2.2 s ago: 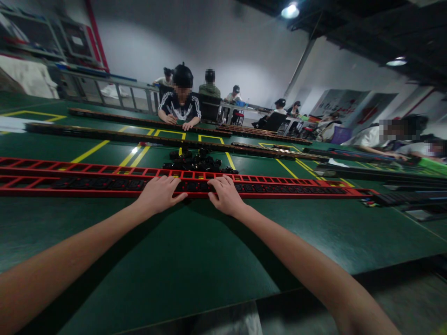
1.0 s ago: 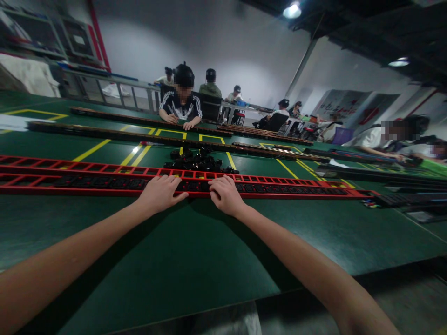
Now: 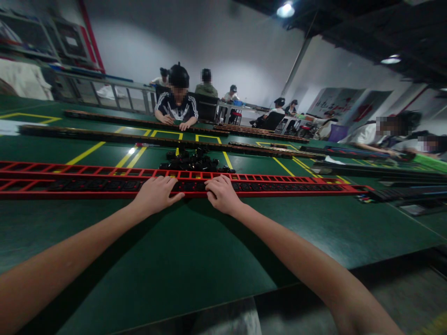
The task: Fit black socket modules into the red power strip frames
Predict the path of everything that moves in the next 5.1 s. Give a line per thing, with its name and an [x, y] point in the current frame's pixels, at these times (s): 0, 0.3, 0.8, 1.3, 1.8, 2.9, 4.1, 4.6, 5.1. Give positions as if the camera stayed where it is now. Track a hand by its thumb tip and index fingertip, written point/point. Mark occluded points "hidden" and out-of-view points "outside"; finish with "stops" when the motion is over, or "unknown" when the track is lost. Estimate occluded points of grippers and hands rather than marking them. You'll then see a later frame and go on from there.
red power strip frame with black sockets: [176, 188] [176, 188] [176, 188] [186, 187] stops
right hand: [209, 192]/[205, 194] [206, 194]/[203, 188] [205, 197]/[204, 179] [220, 196]/[218, 180] [215, 190]/[211, 186] [219, 186]/[216, 188] [202, 199]/[196, 189] [206, 196]/[202, 193] [205, 199]/[198, 186]

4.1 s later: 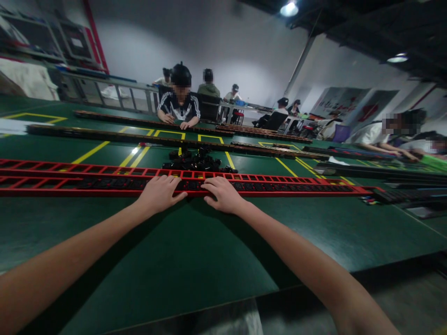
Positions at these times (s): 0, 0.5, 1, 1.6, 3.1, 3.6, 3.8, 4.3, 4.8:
red power strip frame with black sockets: [189, 187] [190, 187] [189, 187] [191, 188] [201, 186] stops
right hand: [205, 199]/[199, 189] [208, 196]/[205, 193] [207, 199]/[201, 186] [209, 195]/[207, 183] [226, 193]/[226, 180] [225, 194]/[223, 182] [221, 191]/[217, 183] [220, 190]/[215, 186] [222, 190]/[214, 188]

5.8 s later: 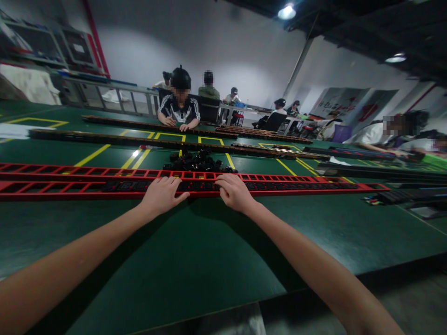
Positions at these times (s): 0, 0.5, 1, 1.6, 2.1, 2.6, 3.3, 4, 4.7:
right hand: [221, 189]/[212, 185] [211, 199]/[203, 189] [210, 201]/[201, 189] [211, 199]/[203, 189] [202, 191]/[200, 189] [200, 191]/[193, 182] [197, 195]/[192, 189] stops

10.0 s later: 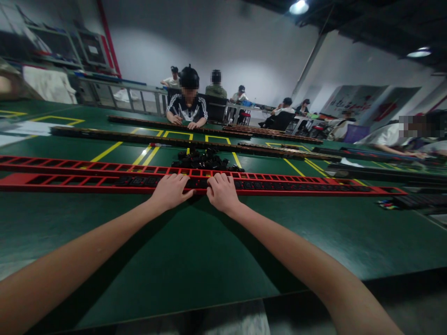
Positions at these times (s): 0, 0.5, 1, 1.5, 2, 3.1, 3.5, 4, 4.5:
right hand: [209, 187]/[208, 183] [209, 187]/[208, 184] [208, 187]/[208, 184] [208, 187]/[207, 183] [207, 187]/[207, 184] [205, 190]/[203, 187] [204, 190]/[202, 186] [202, 191]/[199, 183] [201, 193]/[196, 185]

